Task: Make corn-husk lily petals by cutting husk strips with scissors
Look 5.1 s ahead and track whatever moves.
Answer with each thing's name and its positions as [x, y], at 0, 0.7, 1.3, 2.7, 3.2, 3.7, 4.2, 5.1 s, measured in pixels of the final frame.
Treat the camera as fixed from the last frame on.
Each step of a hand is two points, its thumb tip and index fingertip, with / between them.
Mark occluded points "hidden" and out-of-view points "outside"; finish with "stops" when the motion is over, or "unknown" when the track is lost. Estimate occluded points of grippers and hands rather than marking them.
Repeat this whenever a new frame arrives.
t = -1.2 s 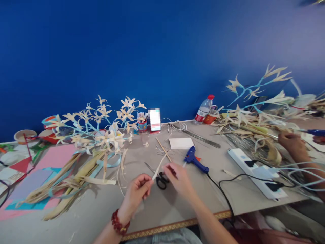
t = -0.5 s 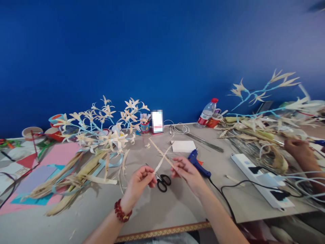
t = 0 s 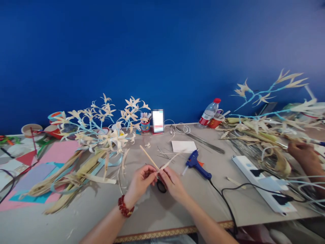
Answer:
pale corn-husk strip: [167, 164] [163, 166] [162, 165] [163, 170] [170, 169] [165, 168] [162, 169] [160, 176]
thin wooden stick: [151, 159] [153, 160] [153, 161] [165, 153] [152, 161] [161, 156] [161, 156] [164, 155]
left hand: [158, 172]/[158, 174] [157, 173]/[158, 178] [157, 175]/[158, 175] [154, 172]/[153, 176] [156, 175]/[157, 176] [158, 176]/[158, 177] [158, 176]/[158, 179] [159, 176]/[158, 181]
right hand: [160, 171]/[160, 178] [160, 171]/[160, 181] [162, 172]/[160, 182] [171, 167]/[174, 178] [160, 173]/[160, 183] [162, 171]/[163, 175] [160, 175]/[162, 177] [162, 176]/[162, 177]

